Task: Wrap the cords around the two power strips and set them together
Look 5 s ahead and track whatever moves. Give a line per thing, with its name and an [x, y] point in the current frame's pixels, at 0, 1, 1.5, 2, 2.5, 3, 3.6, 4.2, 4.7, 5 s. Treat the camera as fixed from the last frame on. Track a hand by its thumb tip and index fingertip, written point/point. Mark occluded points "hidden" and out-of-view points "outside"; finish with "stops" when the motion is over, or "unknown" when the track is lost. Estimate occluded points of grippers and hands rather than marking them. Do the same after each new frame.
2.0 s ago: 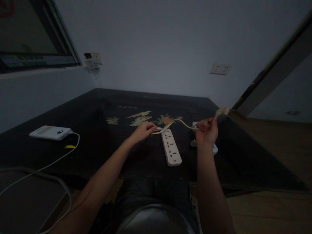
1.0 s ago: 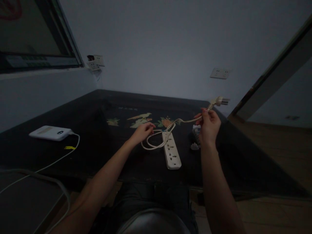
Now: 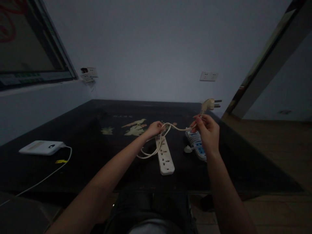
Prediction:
left hand: [164, 129]/[163, 129] [173, 136]/[174, 131] [168, 134]/[166, 138] [163, 135]/[160, 139] [158, 135]/[160, 135] [156, 134]/[158, 136] [139, 113]/[139, 116] [112, 123]/[113, 123] unknown
right hand: [196, 116]/[195, 118] [173, 134]/[170, 135] [171, 136]/[170, 133] [179, 140]/[181, 137] [176, 142]/[178, 132] [174, 139]/[173, 137] [178, 138]/[178, 132] [182, 136]/[181, 133] stops

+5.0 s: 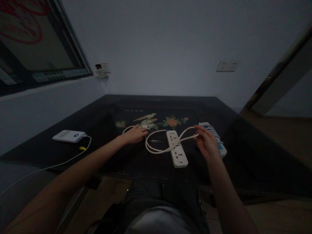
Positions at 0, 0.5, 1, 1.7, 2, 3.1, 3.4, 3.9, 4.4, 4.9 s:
left hand: [143, 137]/[148, 136] [143, 146]/[142, 149] [135, 127]/[133, 132] [140, 112]/[141, 121] [141, 115]/[143, 126] [146, 146]/[151, 144] [140, 150]/[152, 142] [137, 145]/[145, 137] [148, 132]/[154, 126] [173, 125]/[178, 122]
right hand: [197, 130]/[196, 127] [200, 129]/[201, 125] [200, 131]/[201, 124] [200, 142]/[198, 138] [195, 140]/[193, 136] [220, 151]/[217, 153] [220, 151]/[217, 151] [216, 144]/[215, 142] [209, 131]/[209, 129] [217, 128]/[218, 128]

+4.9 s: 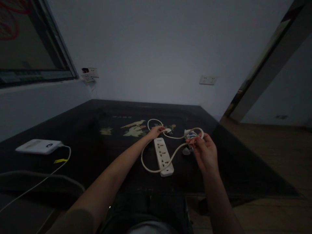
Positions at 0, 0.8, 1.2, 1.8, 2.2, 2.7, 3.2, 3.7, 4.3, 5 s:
white Philips power strip with cord: [164, 157] [163, 157] [163, 156] [159, 155] [147, 152] [132, 154] [129, 169] [133, 161] [129, 161] [131, 151]
left hand: [161, 133]/[165, 130] [157, 152]/[156, 152] [150, 182]/[152, 185] [158, 167]/[156, 155] [154, 168]/[146, 149] [135, 160]/[127, 145] [118, 179]/[130, 152] [128, 158]/[130, 145] [129, 160]/[128, 145] [133, 163]/[136, 145]
right hand: [196, 136]/[198, 136] [166, 150]/[165, 148] [163, 155]/[161, 150] [161, 156]/[158, 155] [157, 158]/[153, 156] [166, 138]/[161, 149] [173, 138]/[174, 139] [152, 159]/[156, 167] [145, 173]/[138, 168] [169, 157]/[168, 155]

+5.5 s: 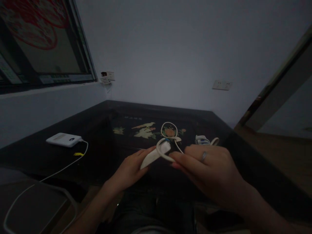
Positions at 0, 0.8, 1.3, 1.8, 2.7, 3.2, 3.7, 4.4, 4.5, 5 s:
white Philips power strip with cord: [156, 155] [146, 163] [146, 165] [146, 164] [146, 166] [145, 164] [149, 170] [149, 159] [142, 155] [134, 147]
left hand: [149, 166]/[157, 148] [144, 167]/[149, 150] [143, 164]/[150, 152] [146, 150]/[154, 157] [142, 150]/[157, 157] [142, 145]/[156, 159] unknown
right hand: [176, 161]/[174, 159] [176, 172]/[174, 173] [174, 169]/[173, 173] [167, 172]/[172, 178] [187, 151]/[190, 154] [180, 163]/[175, 163] [178, 147]/[174, 148] [161, 139]/[161, 141] [167, 143]/[168, 143] [171, 156]/[174, 157]

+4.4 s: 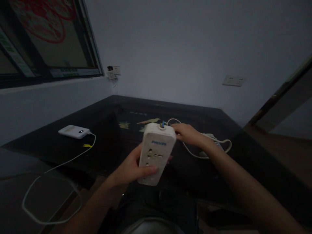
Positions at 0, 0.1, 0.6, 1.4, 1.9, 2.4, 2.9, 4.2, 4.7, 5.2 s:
white Philips power strip with cord: [155, 155] [148, 150] [140, 142] [160, 149] [169, 168] [147, 167] [131, 145] [166, 149] [176, 173] [152, 150]
left hand: [158, 169]/[160, 148] [150, 160]/[152, 140] [145, 140]/[142, 132] [158, 160]/[162, 146] [164, 181]/[169, 162] [145, 183]/[154, 166] [135, 141]/[136, 138] [161, 157]/[165, 146] unknown
right hand: [168, 136]/[167, 137] [173, 139]/[174, 140] [177, 153]/[180, 154] [172, 156]/[180, 152] [170, 146]/[176, 150] [164, 141]/[172, 151] [168, 147]/[171, 153] [166, 138]/[170, 136] [174, 130]/[180, 139] [178, 135]/[176, 144]

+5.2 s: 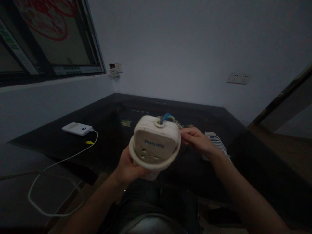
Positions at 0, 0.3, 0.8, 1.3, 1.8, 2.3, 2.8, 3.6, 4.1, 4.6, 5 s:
white Philips power strip with cord: [154, 148] [146, 138] [140, 134] [144, 136] [159, 147] [178, 159] [173, 153] [177, 140] [190, 154] [183, 143] [164, 125]
left hand: [152, 162]/[151, 143] [148, 147]/[147, 135] [146, 131]/[142, 128] [149, 134]/[146, 130] [166, 148]/[164, 141] [172, 170]/[175, 159] [174, 163]/[175, 143] [166, 161]/[169, 146] [167, 175]/[173, 160] [163, 162]/[170, 146] [159, 136]/[158, 130]
right hand: [180, 133]/[178, 143] [179, 137]/[178, 147] [179, 147]/[177, 150] [187, 144]/[186, 148] [170, 153]/[173, 154] [169, 145]/[173, 143] [187, 133]/[175, 140] [194, 125]/[187, 132] [184, 134]/[174, 132] [187, 139]/[183, 146] [193, 154]/[192, 162]

